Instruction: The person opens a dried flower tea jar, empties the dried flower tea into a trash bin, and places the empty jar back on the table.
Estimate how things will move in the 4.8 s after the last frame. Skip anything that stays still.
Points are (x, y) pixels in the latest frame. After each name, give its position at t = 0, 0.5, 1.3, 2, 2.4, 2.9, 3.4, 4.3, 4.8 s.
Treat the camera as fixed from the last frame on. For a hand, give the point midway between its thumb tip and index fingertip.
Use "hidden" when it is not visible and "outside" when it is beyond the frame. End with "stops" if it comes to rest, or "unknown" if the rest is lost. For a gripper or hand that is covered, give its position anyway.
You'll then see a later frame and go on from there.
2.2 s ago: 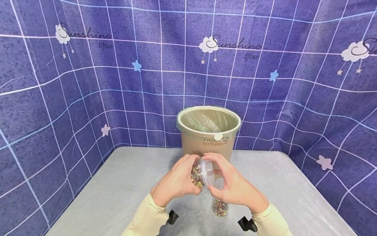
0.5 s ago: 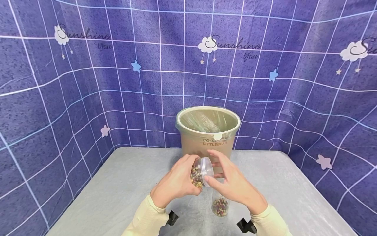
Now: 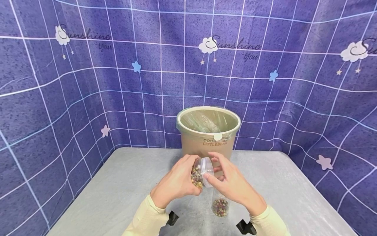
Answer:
right hand: (202, 164) (200, 166) (200, 168) (199, 168) (199, 169) (200, 171) (201, 172) stops

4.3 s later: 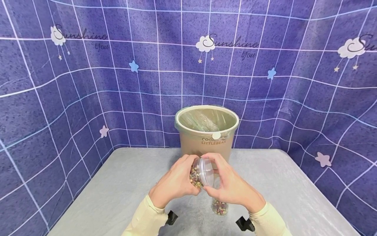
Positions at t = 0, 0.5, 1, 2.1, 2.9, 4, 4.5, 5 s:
short wide clear plastic jar: (197, 174) (197, 174) (196, 174) (192, 167) (177, 157) (163, 150) stops
round clear plastic lid: (206, 172) (207, 172) (207, 172) (208, 170) (203, 174) (183, 194) (183, 205) (185, 209)
left hand: (195, 176) (194, 176) (194, 175) (189, 170) (174, 159) (161, 151) stops
right hand: (200, 173) (200, 173) (201, 173) (203, 171) (197, 175) (177, 191) (178, 203) (179, 207)

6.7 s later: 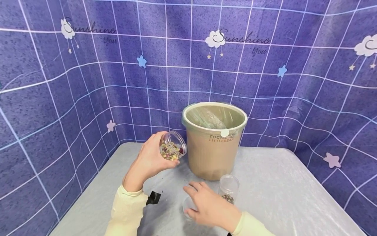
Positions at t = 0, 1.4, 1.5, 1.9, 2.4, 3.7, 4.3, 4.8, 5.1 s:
short wide clear plastic jar: (172, 146) (172, 145) (173, 146) (173, 146) (175, 145) (189, 98) (192, 95) (195, 94) (197, 94)
left hand: (170, 148) (170, 147) (170, 147) (171, 147) (173, 146) (184, 100) (188, 98) (190, 97) (192, 97)
right hand: (181, 198) (232, 128) (231, 128) stops

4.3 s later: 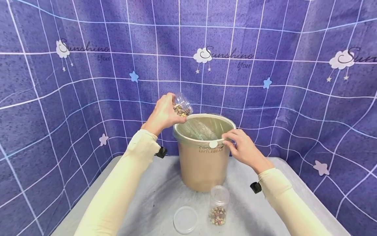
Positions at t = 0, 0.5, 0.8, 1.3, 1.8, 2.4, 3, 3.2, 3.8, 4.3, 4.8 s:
short wide clear plastic jar: (181, 106) (184, 105) (186, 105) (187, 105) (188, 104) (189, 106) (189, 108) (190, 110) (192, 113) stops
left hand: (176, 109) (179, 108) (181, 109) (182, 108) (184, 107) (185, 108) (185, 110) (185, 111) (186, 113) stops

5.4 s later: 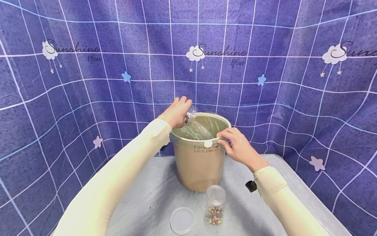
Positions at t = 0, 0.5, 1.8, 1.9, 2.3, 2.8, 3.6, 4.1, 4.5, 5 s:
short wide clear plastic jar: (188, 114) (190, 117) (190, 121) (191, 122) (193, 122) (194, 122) (195, 114) (192, 107) (191, 108) (186, 113)
left hand: (182, 114) (185, 112) (190, 115) (191, 116) (192, 117) (192, 117) (189, 117) (188, 112) (189, 110) (187, 114)

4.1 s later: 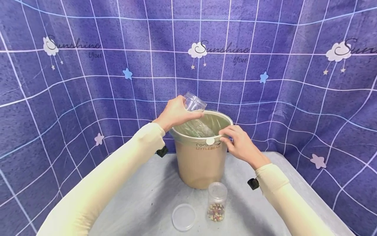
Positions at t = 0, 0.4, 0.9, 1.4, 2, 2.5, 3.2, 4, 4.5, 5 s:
short wide clear plastic jar: (194, 105) (193, 105) (189, 111) (176, 132) (162, 153) (159, 169) (158, 190) (156, 206) (156, 210) (157, 211)
left hand: (190, 110) (191, 108) (190, 112) (178, 134) (160, 152) (158, 169) (157, 190) (155, 208) (154, 213) (154, 214)
right hand: (216, 137) (216, 138) (216, 137) (215, 138) (220, 136) (228, 137) (235, 149) (234, 155) (235, 156) (237, 157)

